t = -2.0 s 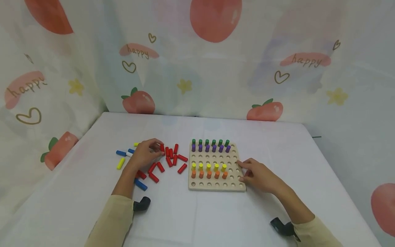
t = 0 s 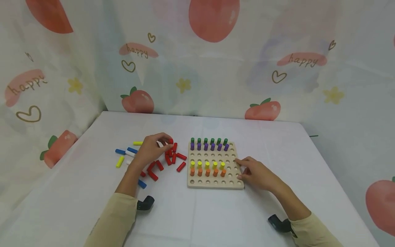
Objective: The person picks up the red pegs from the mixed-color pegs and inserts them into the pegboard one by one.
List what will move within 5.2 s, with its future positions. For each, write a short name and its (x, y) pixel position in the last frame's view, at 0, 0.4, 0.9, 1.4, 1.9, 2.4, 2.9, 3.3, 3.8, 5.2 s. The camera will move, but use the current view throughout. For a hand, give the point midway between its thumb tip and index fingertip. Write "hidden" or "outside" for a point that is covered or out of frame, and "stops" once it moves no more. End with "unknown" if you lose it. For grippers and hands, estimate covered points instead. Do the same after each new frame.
red wooden peg: (171, 142) (176, 143) (182, 146) (183, 147) (187, 149) (189, 150) stops
left hand: (180, 143) (185, 145) (190, 148) (192, 149) (196, 150) (197, 152) stops

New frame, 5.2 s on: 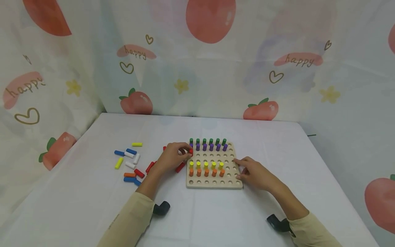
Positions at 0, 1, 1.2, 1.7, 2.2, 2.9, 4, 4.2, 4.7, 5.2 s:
left hand: (199, 153) (187, 147) (184, 146) (179, 145) (173, 144) (168, 143) (168, 147) stops

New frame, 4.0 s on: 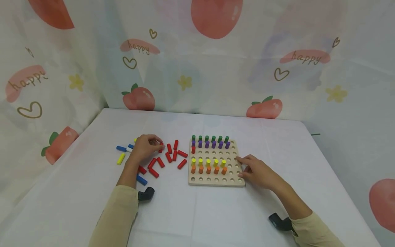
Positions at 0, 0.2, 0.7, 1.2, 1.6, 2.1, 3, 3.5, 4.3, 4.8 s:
red wooden peg: (160, 150) (161, 149) (161, 144) (162, 145) (160, 145) (159, 145) (166, 142) (176, 141) (185, 140) (190, 140)
left hand: (170, 144) (171, 144) (171, 144) (172, 145) (170, 146) (169, 146) (175, 144) (186, 143) (195, 142) (199, 141)

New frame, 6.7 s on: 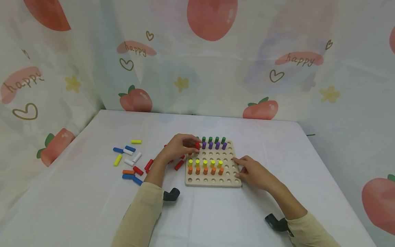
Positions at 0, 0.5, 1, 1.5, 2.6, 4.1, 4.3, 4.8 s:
left hand: (207, 147) (206, 148) (206, 149) (206, 150) (207, 150) (205, 146) (203, 145) (195, 141)

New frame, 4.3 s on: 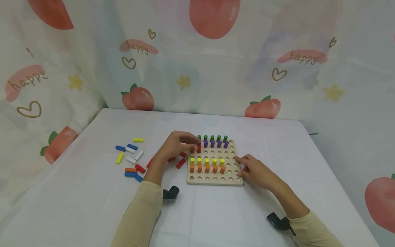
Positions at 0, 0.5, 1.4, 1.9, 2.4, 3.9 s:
left hand: (205, 143) (197, 140) (183, 140) (179, 140) (177, 142) (179, 144)

